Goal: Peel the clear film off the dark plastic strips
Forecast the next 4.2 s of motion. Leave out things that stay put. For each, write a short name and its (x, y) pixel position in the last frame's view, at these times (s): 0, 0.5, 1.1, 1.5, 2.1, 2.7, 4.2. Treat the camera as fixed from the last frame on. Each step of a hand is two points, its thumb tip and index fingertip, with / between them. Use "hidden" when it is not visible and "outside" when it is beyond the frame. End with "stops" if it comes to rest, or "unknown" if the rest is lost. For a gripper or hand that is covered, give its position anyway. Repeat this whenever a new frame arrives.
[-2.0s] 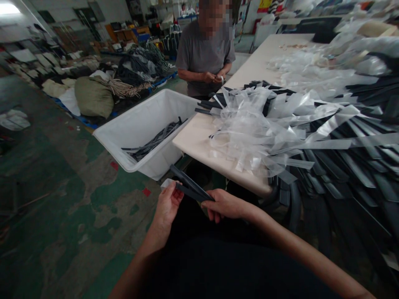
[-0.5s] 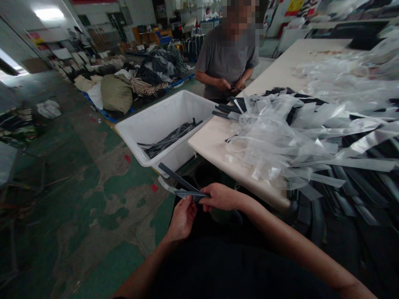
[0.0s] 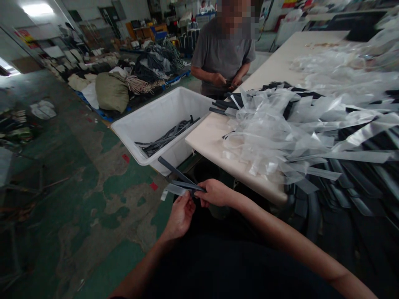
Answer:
dark plastic strip: (190, 194) (194, 193) (201, 194) (201, 202) (202, 211) (214, 186) (157, 108)
dark plastic strip: (187, 180) (191, 181) (195, 180) (201, 185) (229, 158) (233, 160) hidden
dark plastic strip: (191, 186) (195, 186) (201, 186) (208, 192) (236, 157) (240, 161) hidden
clear film sleeve: (172, 189) (180, 189) (188, 189) (181, 196) (192, 235) (212, 186) (157, 108)
left hand: (187, 191)/(185, 193) (190, 190)/(188, 192) (200, 193)/(200, 194) (146, 184)/(154, 179) (194, 195)/(195, 194) (210, 187)/(212, 186) (123, 125)/(130, 129)
right hand: (197, 195)/(199, 201) (202, 197)/(205, 202) (201, 194)/(196, 193) (216, 206)/(212, 209) (220, 167)/(213, 160) (218, 174)/(216, 179) unknown

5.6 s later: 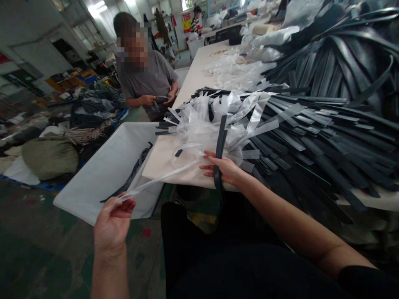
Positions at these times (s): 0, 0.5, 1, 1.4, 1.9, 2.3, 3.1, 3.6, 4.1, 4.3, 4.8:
dark plastic strip: (218, 166) (218, 167) (218, 171) (178, 199) (166, 200) (164, 206) (153, 196) (155, 195) (157, 192) (156, 190) (166, 225)
dark plastic strip: (220, 177) (219, 179) (221, 169) (180, 195) (168, 197) (167, 204) (158, 194) (159, 194) (161, 192) (163, 191) (171, 220)
clear film sleeve: (163, 177) (147, 203) (122, 243) (156, 214) (158, 246) (153, 239) (158, 226) (161, 220) (163, 219) (164, 219) (131, 230)
right hand: (207, 157)/(204, 152) (207, 158)/(204, 152) (204, 167)/(199, 170) (167, 210)/(164, 226) (154, 211)/(152, 220) (156, 212)/(154, 233) (153, 216)/(156, 218) (153, 211)/(159, 213) (156, 208)/(161, 209) (158, 205)/(162, 207) (174, 231)/(179, 241)

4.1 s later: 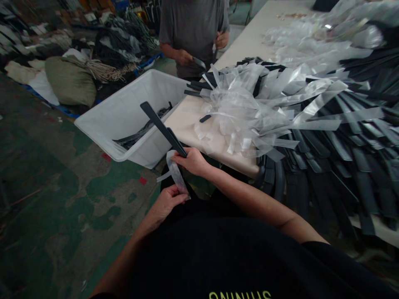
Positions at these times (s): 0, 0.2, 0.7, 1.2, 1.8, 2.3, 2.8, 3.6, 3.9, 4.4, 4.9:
dark plastic strip: (176, 145) (176, 144) (180, 175) (176, 176) (171, 177) (165, 176) (168, 181) (175, 182) (176, 180) (178, 180) (182, 182)
dark plastic strip: (180, 147) (182, 147) (185, 173) (180, 172) (173, 171) (176, 170) (176, 174) (181, 173) (179, 171) (179, 171) (188, 179)
clear film sleeve: (175, 170) (176, 170) (145, 168) (145, 165) (153, 167) (145, 169) (151, 176) (160, 180) (164, 181) stops
left hand: (188, 197)/(189, 194) (189, 195)/(190, 195) (145, 165)/(144, 168) (139, 163)/(142, 163) (163, 172)/(165, 171) (167, 177)/(170, 176) (165, 180)/(165, 179) (168, 181)/(166, 179) (173, 181)/(171, 181) (177, 181)/(175, 182) (173, 182)/(170, 182)
right hand: (171, 159)/(175, 162) (173, 157)/(176, 160) (188, 181)/(185, 191) (184, 182)/(188, 190) (176, 180)/(178, 188) (174, 179)/(169, 175) (174, 182)/(168, 177) (180, 180)/(173, 177) (180, 179)/(174, 175) (175, 178)/(169, 175) (177, 184)/(169, 182)

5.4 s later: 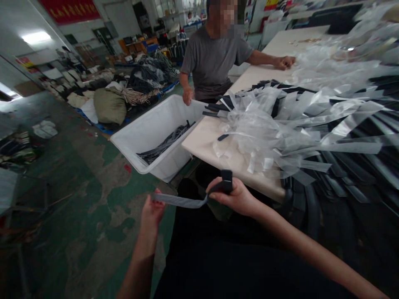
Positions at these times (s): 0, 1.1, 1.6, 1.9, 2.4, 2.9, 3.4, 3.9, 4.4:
dark plastic strip: (203, 202) (211, 211) (195, 198) (170, 201) (155, 147) hidden hidden hidden hidden
dark plastic strip: (226, 182) (213, 167) (225, 159) (243, 153) (229, 142) (254, 166) (253, 166) (231, 172) (241, 179)
clear film sleeve: (178, 201) (209, 213) (192, 205) (159, 201) (152, 147) hidden hidden hidden hidden
clear film sleeve: hidden hidden hidden hidden hidden hidden (220, 163) (214, 179) (216, 175)
left hand: (151, 195)/(154, 190) (208, 181)/(209, 178) (196, 196)/(196, 200) (130, 198)/(132, 200) (108, 152)/(121, 152) (215, 167)/(211, 168) (224, 167)/(224, 171) (226, 198)/(225, 200) (224, 186)/(220, 191)
right hand: (209, 196)/(208, 196) (201, 170)/(200, 176) (210, 161)/(208, 165) (232, 152)/(236, 163) (212, 94)/(210, 98) (246, 139)/(232, 141) (241, 164)/(228, 169) (216, 177)/(218, 184) (225, 180)/(220, 193)

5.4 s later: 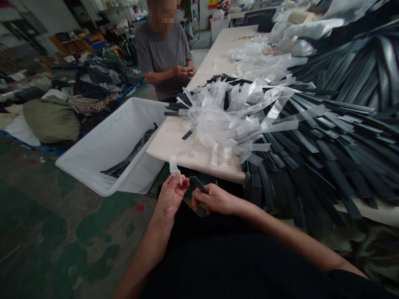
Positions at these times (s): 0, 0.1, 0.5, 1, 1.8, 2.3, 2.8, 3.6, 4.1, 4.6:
dark plastic strip: (201, 187) (200, 191) (195, 188) (191, 190) (163, 208) (162, 211) (165, 208) (190, 200) (179, 203) (175, 233)
clear film sleeve: (175, 169) (175, 167) (178, 167) (180, 171) (112, 194) (133, 201) (148, 207) (161, 201) (162, 204) (134, 231)
left hand: (182, 173)/(179, 177) (182, 170)/(178, 174) (183, 171)/(182, 173) (183, 180)/(184, 182) (158, 210)/(157, 210) unknown
right hand: (190, 193)/(196, 209) (187, 197)/(194, 212) (183, 193)/(190, 208) (183, 198)/(185, 212) (171, 213)/(176, 224) (170, 215)/(169, 214) (172, 207)/(163, 197) (190, 215)/(180, 206) (175, 206)/(170, 209) (187, 226)/(187, 233)

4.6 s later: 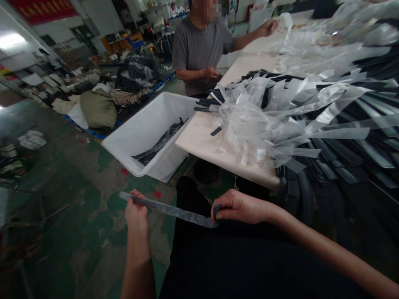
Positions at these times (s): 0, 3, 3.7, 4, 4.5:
dark plastic strip: (203, 221) (200, 202) hidden hidden hidden
clear film sleeve: (167, 210) (184, 199) hidden hidden hidden
right hand: (216, 217)/(214, 224) (252, 151)/(242, 160) (275, 166)/(262, 165) (289, 178)/(275, 177) (275, 189)/(262, 188)

